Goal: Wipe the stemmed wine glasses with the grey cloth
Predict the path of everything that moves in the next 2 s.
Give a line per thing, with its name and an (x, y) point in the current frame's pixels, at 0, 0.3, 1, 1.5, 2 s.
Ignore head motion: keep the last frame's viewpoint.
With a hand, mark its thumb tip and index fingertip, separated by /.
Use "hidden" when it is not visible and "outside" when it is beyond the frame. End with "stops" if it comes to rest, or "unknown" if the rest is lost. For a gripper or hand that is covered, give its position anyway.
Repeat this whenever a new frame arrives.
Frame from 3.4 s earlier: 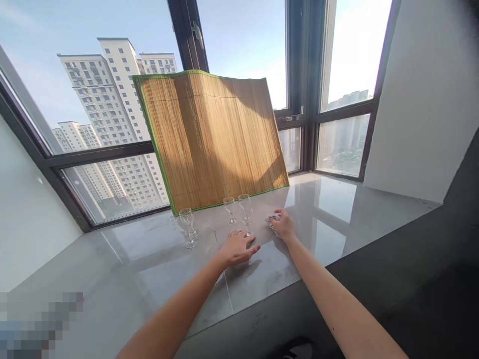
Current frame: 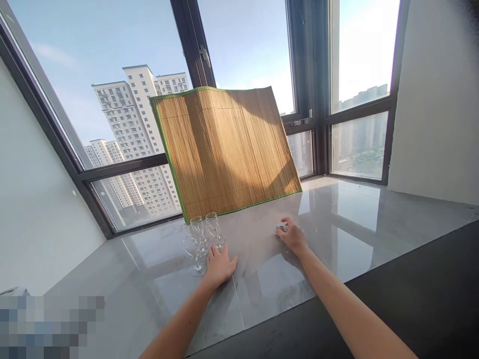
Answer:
grey cloth: (281, 227) (277, 231) (270, 231) (272, 228) (231, 228)
clear stemmed wine glass: (195, 253) (195, 253) (201, 255) (228, 231) (227, 233)
left hand: (235, 257)/(224, 245) (215, 280)/(215, 278) (211, 260)/(210, 266) (233, 241)/(235, 239) (228, 240)/(231, 240)
right hand: (280, 228)/(282, 222) (279, 234)/(280, 219) (281, 236)/(274, 219) (278, 232)/(277, 213) (241, 234)/(230, 213)

